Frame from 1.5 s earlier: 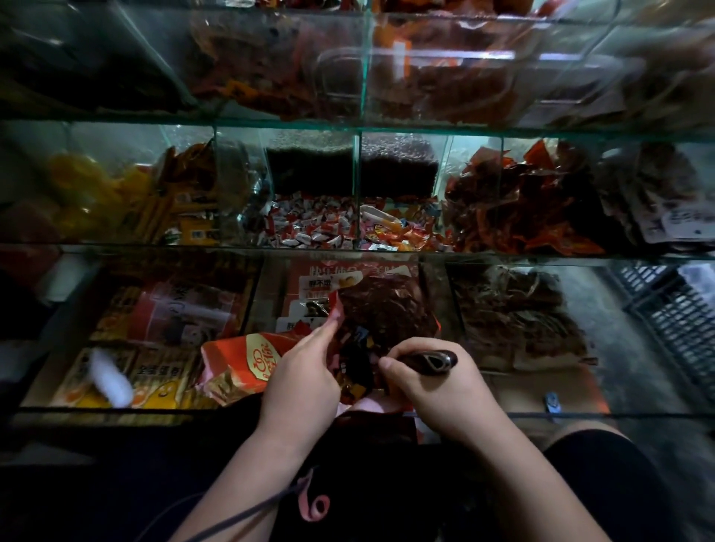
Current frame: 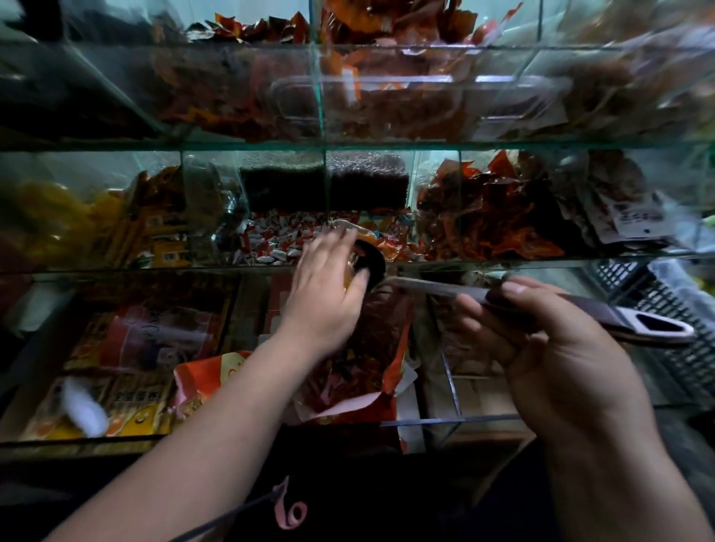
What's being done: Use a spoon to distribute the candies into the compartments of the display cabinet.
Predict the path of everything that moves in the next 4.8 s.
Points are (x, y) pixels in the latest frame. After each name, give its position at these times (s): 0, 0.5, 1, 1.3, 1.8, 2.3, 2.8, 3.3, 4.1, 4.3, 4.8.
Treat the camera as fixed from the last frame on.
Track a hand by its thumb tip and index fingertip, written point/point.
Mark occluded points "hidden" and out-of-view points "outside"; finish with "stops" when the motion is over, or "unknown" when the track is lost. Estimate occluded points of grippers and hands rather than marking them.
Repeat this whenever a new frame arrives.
metal ladle with dark handle: (480, 296) (407, 239) (429, 366) (368, 372) (380, 371) (396, 365) (432, 361) (467, 314) (404, 241) (417, 264) (416, 342)
left hand: (362, 264)/(351, 225) (327, 282)/(327, 264) (301, 350)/(304, 335) (315, 368)/(313, 323) (310, 389)/(303, 321) (324, 394)/(300, 321) (326, 350)/(302, 313) (351, 289)/(346, 261) (356, 260)/(333, 223) (348, 259)/(326, 232) (312, 352)/(304, 327)
right hand: (498, 288)/(502, 284) (399, 261)/(400, 255) (428, 374)/(429, 386) (355, 379)/(356, 375) (358, 362)/(360, 372) (407, 334)/(405, 347) (454, 339)/(454, 346) (475, 313)/(482, 302) (404, 266)/(401, 255) (408, 271)/(390, 288) (432, 364)/(429, 400)

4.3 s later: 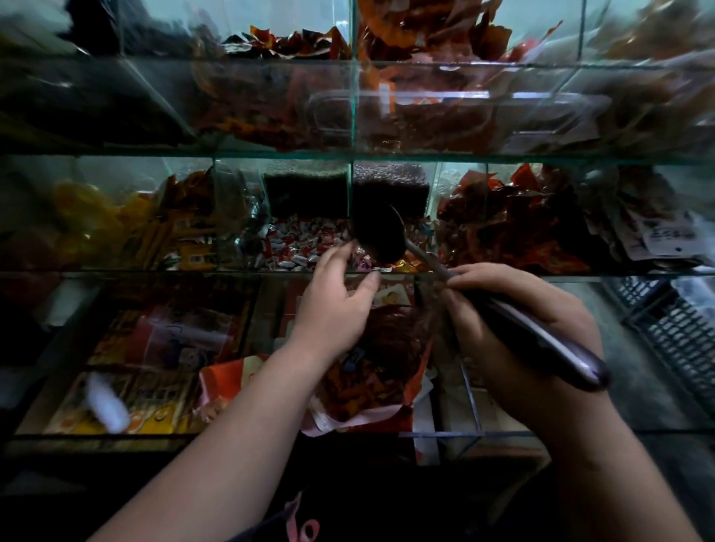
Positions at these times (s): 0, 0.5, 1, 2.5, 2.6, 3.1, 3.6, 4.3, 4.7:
metal ladle with dark handle: (447, 276) (446, 354) (392, 388) (434, 377) (441, 375) (472, 367) (525, 354) (488, 240) (453, 258)
open red candy bag: (369, 374) (369, 374) (363, 371) (374, 369) (375, 369) (388, 370) stops
left hand: (374, 268)/(352, 240) (335, 359)/(327, 333) (346, 393)/(325, 328) (355, 398)/(319, 326) (352, 377)/(328, 321) (379, 348)/(366, 313) (382, 328)/(375, 303) (426, 232)/(387, 184) (409, 270)/(387, 229)
right hand: (438, 283)/(420, 300) (462, 377)/(460, 414) (373, 393)/(378, 391) (451, 337)/(444, 354) (461, 334)/(452, 348) (466, 369)/(485, 353) (548, 363)/(543, 340) (479, 244)/(486, 238) (454, 284)/(452, 271)

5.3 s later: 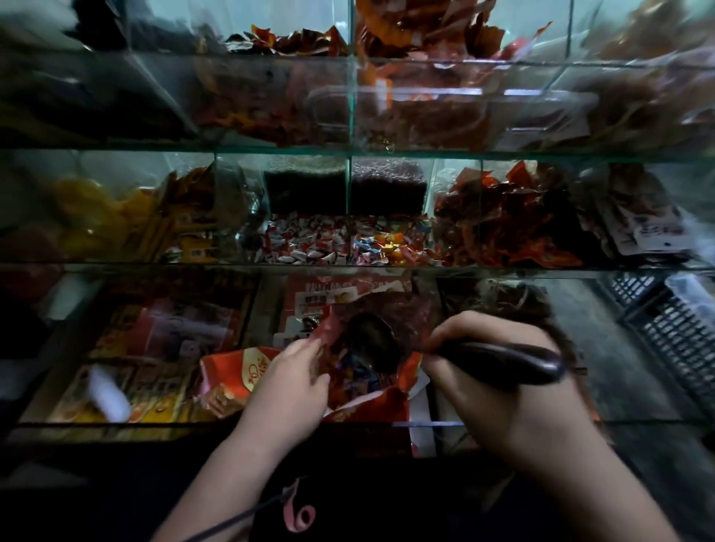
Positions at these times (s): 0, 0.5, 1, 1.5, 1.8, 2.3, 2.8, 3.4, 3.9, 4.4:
metal ladle with dark handle: (436, 349) (397, 369) (430, 362) (482, 342) (514, 291) (431, 227) (460, 330) (390, 367) (442, 357) (482, 330)
open red candy bag: (369, 358) (361, 357) (375, 355) (386, 358) (386, 358) (386, 358) (386, 358) (363, 356) (379, 353) (386, 356)
left hand: (325, 367)/(322, 331) (343, 399)/(320, 317) (352, 379)/(329, 318) (380, 335)/(372, 306) (387, 277)/(391, 263) (397, 234)/(398, 213) (337, 343)/(339, 338) (332, 378)/(329, 317) (340, 351)/(331, 309) (380, 321)/(375, 298)
right hand: (425, 364)/(422, 362) (381, 370)/(383, 373) (440, 334)/(438, 345) (476, 330)/(492, 334) (520, 281)/(537, 281) (427, 255)/(426, 239) (452, 322)/(451, 338) (370, 364)/(374, 369) (449, 328)/(448, 342) (478, 324)/(493, 322)

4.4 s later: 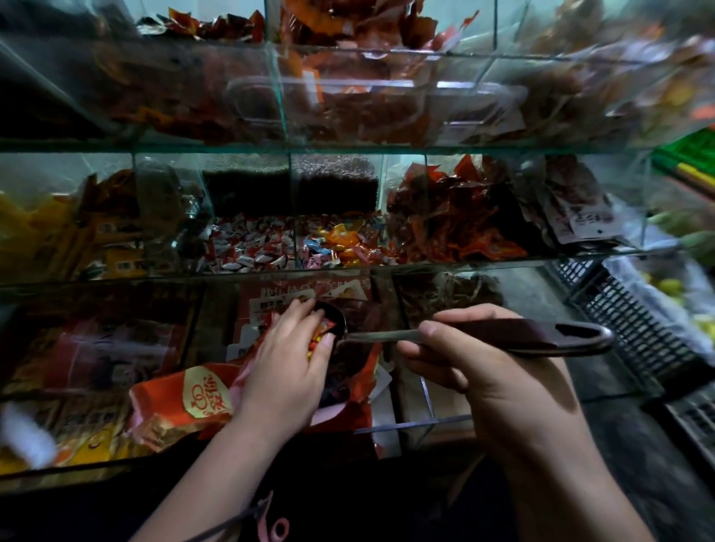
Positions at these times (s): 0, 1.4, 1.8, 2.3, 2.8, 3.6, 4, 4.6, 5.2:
metal ladle with dark handle: (425, 335) (379, 376) (341, 369) (351, 371) (404, 344) (413, 239) (385, 263) (377, 364) (355, 375)
open red candy bag: (341, 364) (341, 364) (322, 370) (322, 370) (323, 371) (314, 371) (314, 371) (320, 371) (317, 376)
left hand: (328, 329)/(323, 304) (278, 356)/(283, 354) (286, 374)/(282, 329) (279, 389)/(278, 323) (288, 348)/(272, 305) (296, 248)/(279, 219) (301, 287)/(295, 263) (274, 356)/(274, 325) (313, 406)/(270, 321)
right hand: (421, 329)/(434, 327) (376, 390)/(376, 392) (325, 379)/(328, 380) (340, 364)/(339, 371) (406, 328)/(406, 329) (420, 228)/(418, 228) (380, 274)/(377, 265) (364, 372)/(363, 370) (354, 357)/(354, 363)

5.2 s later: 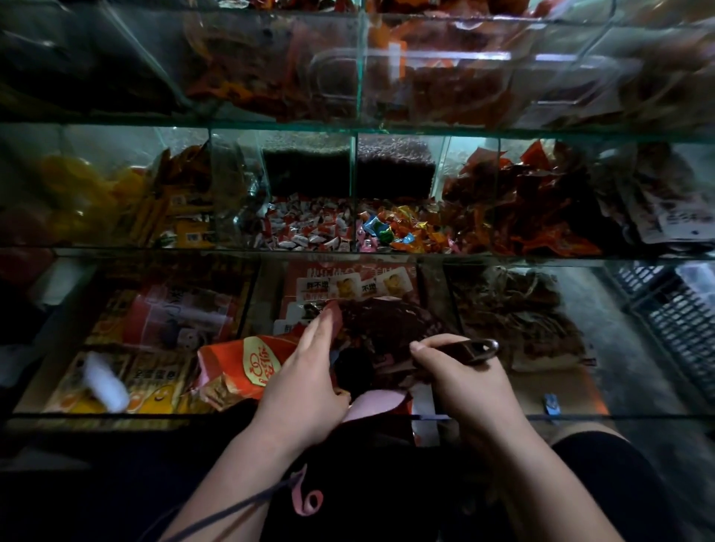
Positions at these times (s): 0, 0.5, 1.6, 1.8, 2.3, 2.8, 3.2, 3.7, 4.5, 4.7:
metal ladle with dark handle: (413, 361) (444, 360) (527, 246) (464, 225) (495, 308) (400, 345) (409, 363) (445, 359) (423, 357) (447, 353)
open red candy bag: (378, 358) (383, 356) (392, 351) (392, 351) (392, 351) (383, 349) (376, 354) (384, 352) stops
left hand: (365, 387)/(329, 300) (351, 384)/(317, 298) (397, 210)/(373, 175) (388, 254)/(362, 215) (358, 283)/(353, 277) (351, 361)/(342, 307) (341, 385)/(326, 304) (341, 380)/(332, 307) (346, 377)/(324, 302) (345, 375)/(328, 302)
right hand: (413, 344)/(413, 349) (459, 342)/(455, 349) (534, 243)/(543, 232) (457, 235)/(456, 226) (460, 351)/(477, 383) (391, 357)/(385, 349) (402, 349)/(403, 349) (458, 330)/(450, 345) (423, 336)/(424, 343) (459, 322)/(458, 334)

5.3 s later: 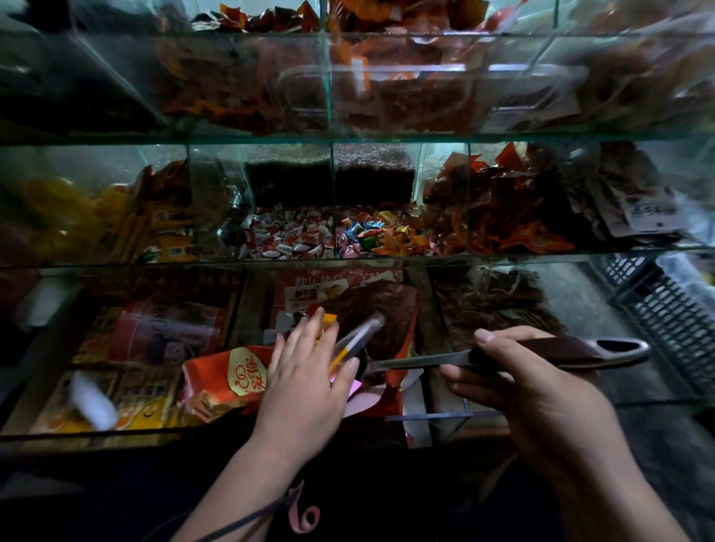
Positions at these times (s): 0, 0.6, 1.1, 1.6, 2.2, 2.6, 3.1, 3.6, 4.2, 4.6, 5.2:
metal ladle with dark handle: (464, 358) (492, 338) (514, 243) (436, 229) (433, 343) (378, 352) (413, 351) (480, 333) (486, 237) (415, 249) (422, 340)
left hand: (353, 353)/(334, 312) (377, 321)/(379, 290) (410, 206)/(410, 192) (389, 238)/(373, 210) (319, 352)/(318, 322) (333, 377)/(315, 310) (357, 419)/(311, 310) (351, 327)/(332, 292) (378, 224)/(339, 197) (361, 266)/(336, 235) (314, 356)/(305, 319)
right hand: (472, 335)/(478, 350) (504, 337)/(512, 334) (526, 231)/(530, 229) (432, 254)/(429, 241) (423, 344)/(425, 350) (362, 357)/(370, 359) (415, 328)/(416, 338) (496, 317)/(506, 324) (498, 224)/(498, 228) (411, 266)/(411, 259) (405, 339)/(410, 348)

